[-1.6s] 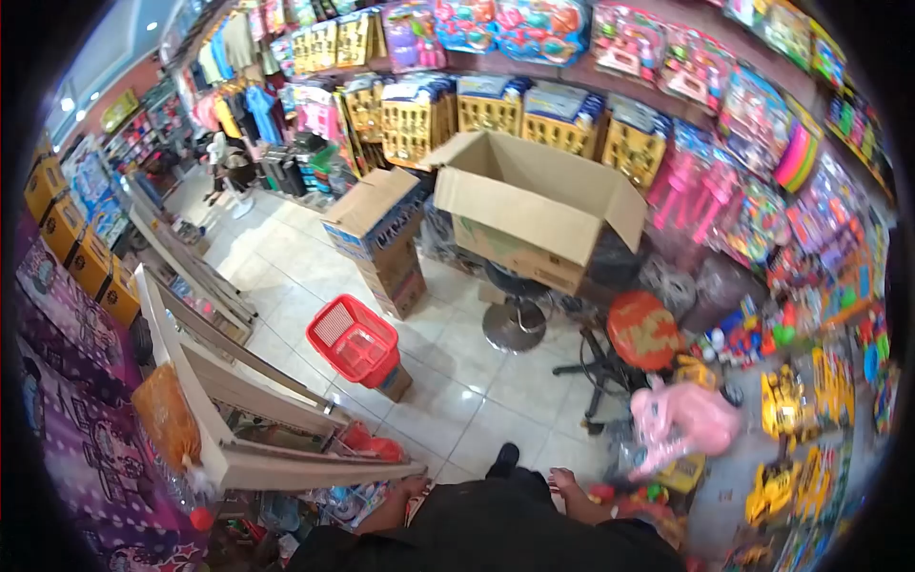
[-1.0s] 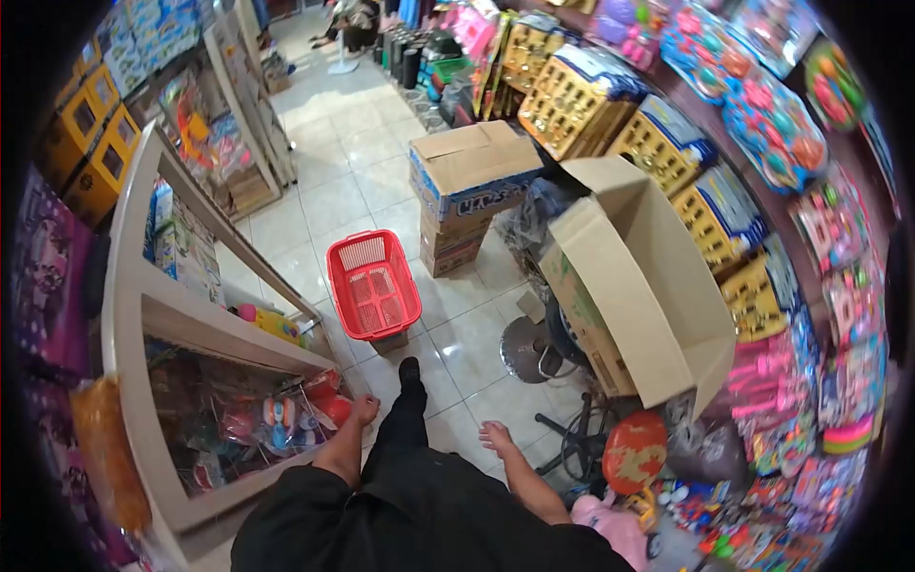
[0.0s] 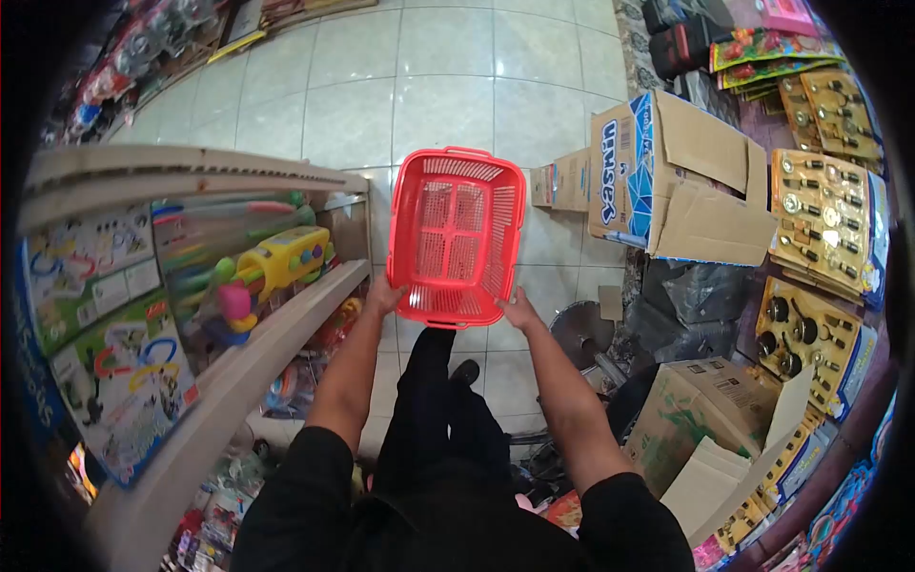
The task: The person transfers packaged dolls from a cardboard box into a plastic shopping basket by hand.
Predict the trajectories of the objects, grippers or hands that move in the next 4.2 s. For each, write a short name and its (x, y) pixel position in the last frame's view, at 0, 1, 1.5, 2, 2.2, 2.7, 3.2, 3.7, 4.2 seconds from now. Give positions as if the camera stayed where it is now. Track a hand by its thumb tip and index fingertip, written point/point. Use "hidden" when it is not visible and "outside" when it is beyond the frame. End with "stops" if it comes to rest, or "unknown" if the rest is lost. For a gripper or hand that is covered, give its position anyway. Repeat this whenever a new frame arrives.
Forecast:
red plastic shopping basket: (455, 237) (509, 419) (518, 488) (485, 521) (473, 536) (520, 550) (577, 558) (594, 551) (604, 551)
left hand: (404, 287)/(392, 270) (429, 454)/(425, 437) (450, 501)/(442, 487) (425, 518)/(427, 510) (419, 537)/(423, 530) (479, 542)/(485, 537) (564, 547)/(566, 542) (588, 536)/(595, 526) (510, 504)/(509, 492)
right hand: (495, 299)/(507, 285) (533, 452)/(532, 440) (527, 513)/(525, 502) (486, 542)/(486, 535) (476, 548)/(478, 542) (497, 562)/(496, 557) (549, 571)/(546, 565) (575, 566)/(567, 558) (525, 540)/(516, 537)

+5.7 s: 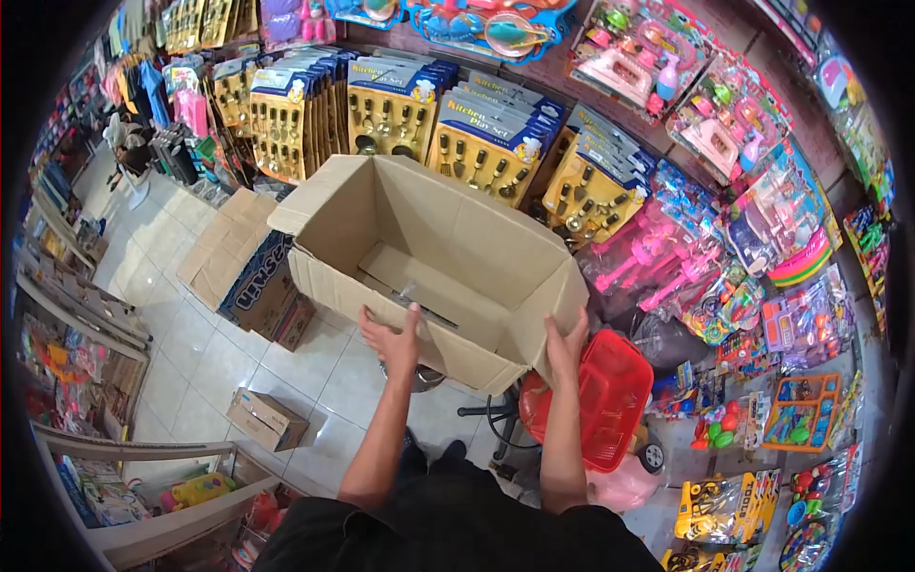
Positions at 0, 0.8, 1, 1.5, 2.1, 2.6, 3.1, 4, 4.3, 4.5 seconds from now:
large empty cardboard box: (432, 272) (414, 292) (388, 317) (294, 444) (249, 431) (243, 420) (229, 411) (227, 417) (216, 411) (216, 411)
left hand: (415, 307)/(360, 308) (399, 380)/(344, 357) (379, 429)/(320, 405) (322, 541)/(277, 537) (232, 495)/(210, 488) (250, 489)/(232, 485) (242, 486)/(229, 478) (238, 499)/(240, 505) (297, 518)/(305, 520) (312, 516)/(319, 519)
right hand: (552, 316)/(580, 305) (561, 327)/(594, 303) (542, 357)/(574, 308) (421, 417)/(414, 379) (303, 420)/(305, 413) (292, 424)/(293, 420) (267, 419)/(271, 415) (263, 415)/(281, 394) (308, 420)/(320, 416) (340, 447)/(350, 448)

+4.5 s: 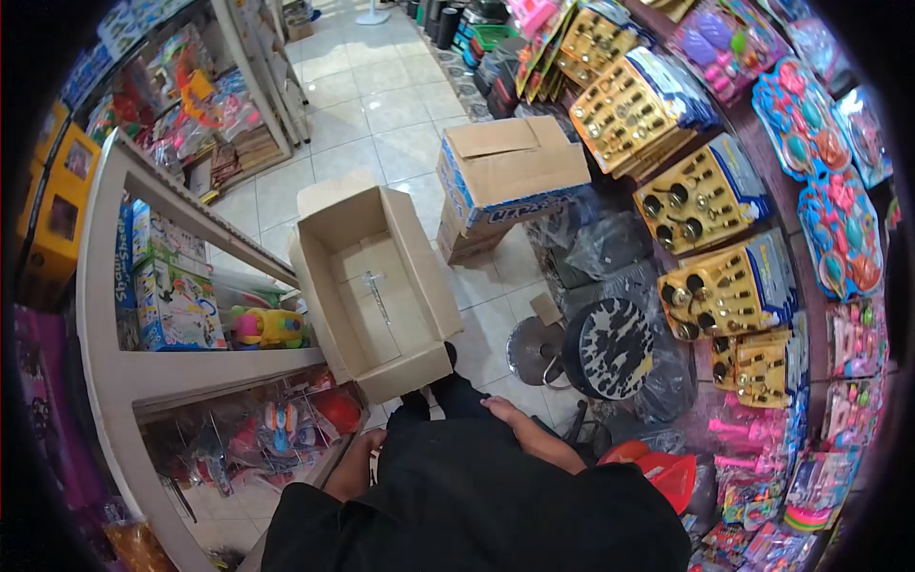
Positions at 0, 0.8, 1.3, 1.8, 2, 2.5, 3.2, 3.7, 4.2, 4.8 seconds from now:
blue-printed cardboard box of dolls: (512, 172) (512, 172) (512, 172) (512, 172) (514, 168) (507, 172) (585, 209) (658, 329) (648, 346) (659, 350)
left hand: (394, 434)/(393, 438) (478, 372)/(468, 374) (507, 288)/(507, 291) (478, 166)/(441, 161) (477, 163)/(441, 157) (469, 163)/(456, 165) (534, 160)/(528, 172) (649, 263)/(642, 264) (653, 297)/(647, 287) (653, 310)/(658, 288)
right hand: (479, 400)/(480, 404) (556, 356)/(549, 358) (559, 337)/(549, 340) (597, 190)/(597, 193) (580, 171)/(590, 167) (570, 159)/(572, 161) (664, 239)/(660, 240) (697, 397)/(691, 394) (675, 413)/(673, 415) (674, 410)/(687, 411)

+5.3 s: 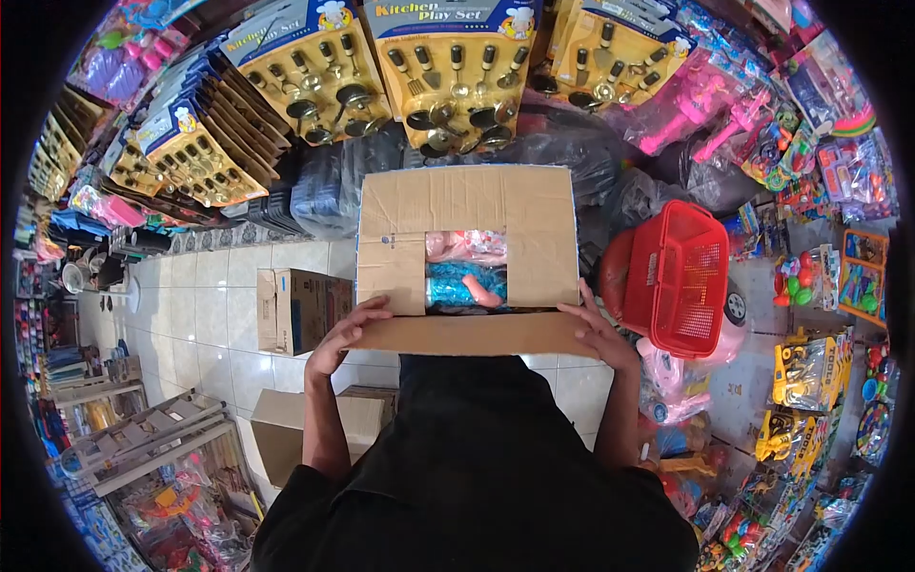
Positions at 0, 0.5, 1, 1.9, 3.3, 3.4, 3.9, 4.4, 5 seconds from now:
blue-printed cardboard box of dolls: (469, 255) (467, 266) (468, 265) (483, 253) (480, 260) (476, 260) (477, 235) (469, 234) (462, 231)
left hand: (359, 330)/(389, 317) (404, 342)/(392, 290) (408, 336)/(391, 290) (556, 305)/(539, 249) (358, 217)/(349, 187) (364, 204)/(360, 174) (382, 169)/(374, 161) (389, 183)/(372, 162) (406, 303)/(362, 259)
right hand: (575, 333)/(562, 307) (552, 355)/(571, 294) (548, 344)/(569, 292) (539, 305)/(576, 265) (562, 212)/(576, 176) (561, 198)/(568, 166) (557, 165)/(573, 170) (558, 175)/(583, 163) (402, 303)/(414, 257)

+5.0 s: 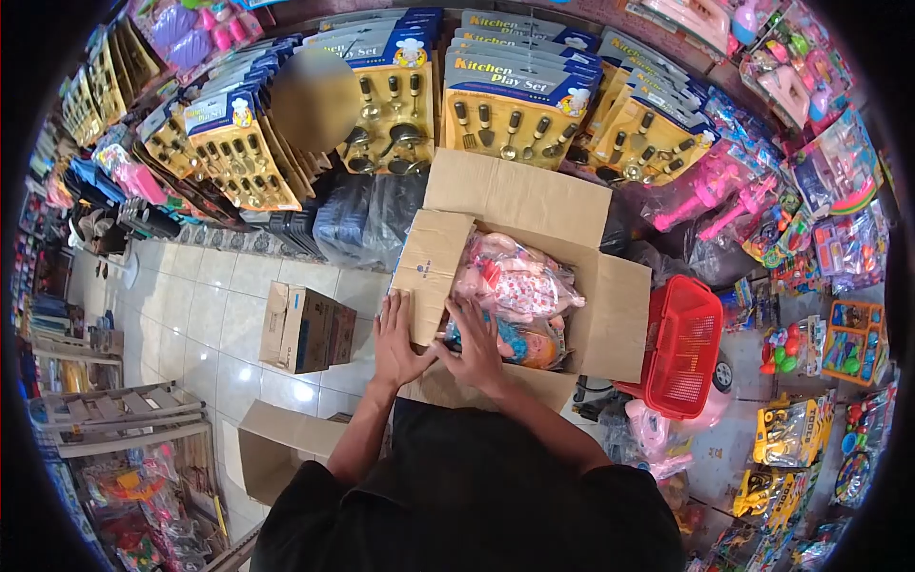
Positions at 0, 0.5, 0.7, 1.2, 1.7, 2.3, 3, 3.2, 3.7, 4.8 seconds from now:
packaged doll in blue outfit: (503, 340) (503, 340) (503, 340) (483, 334) (491, 340) (500, 352) (456, 331) (421, 325) (401, 309) (571, 336)
packaged baby doll in pink floral dress: (518, 282) (518, 282) (518, 282) (518, 282) (518, 282) (518, 282) (518, 282) (518, 282) (507, 286) (648, 344)
left hand: (438, 343)/(403, 295) (352, 295)/(345, 292) (362, 306)/(355, 310) (360, 303)/(341, 299) (457, 338)/(460, 314) (438, 333)/(445, 331) (412, 362)/(420, 294) (389, 356)/(396, 292) (380, 342)/(390, 311) (529, 353)/(509, 302)
right hand: (438, 342)/(456, 302) (505, 360)/(520, 336) (502, 356)/(519, 329) (519, 341)/(520, 332) (511, 354)/(517, 338) (534, 342)/(532, 336) (529, 324)/(533, 309) (545, 292)/(556, 265) (524, 317)/(545, 264) (612, 396)/(657, 352)

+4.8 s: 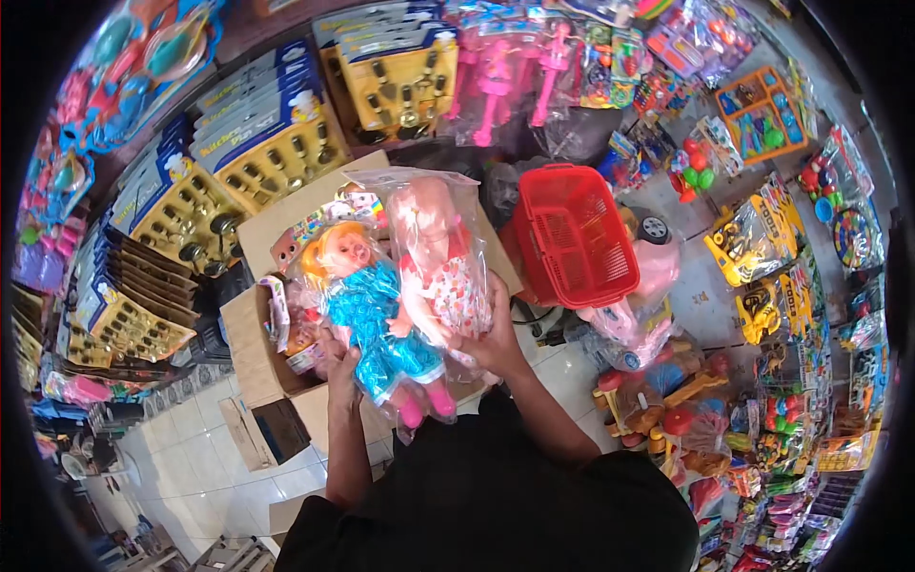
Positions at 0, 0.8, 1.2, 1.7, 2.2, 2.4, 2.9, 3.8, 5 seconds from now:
packaged doll in blue outfit: (372, 312) (580, 271) (587, 239) (585, 226) (563, 237) (557, 240) (542, 250) (546, 245) (569, 248)
packaged baby doll in pink floral dress: (445, 272) (683, 250) (663, 208) (644, 189) (613, 200) (599, 211) (583, 219) (583, 224) (597, 240)
left hand: (353, 347)/(331, 312) (591, 300)/(561, 255) (608, 260)/(568, 221) (604, 235)/(574, 210) (585, 240)/(543, 233) (580, 246)/(540, 237) (562, 261)/(529, 242) (568, 271)/(544, 242) (560, 328)/(552, 319)
right hand: (447, 341)/(481, 268) (644, 309)/(651, 262) (639, 276)/(641, 233) (626, 237)/(633, 205) (602, 238)/(608, 214) (588, 247)/(599, 223) (574, 254)/(589, 231) (578, 260)/(591, 232) (579, 331)/(569, 325)

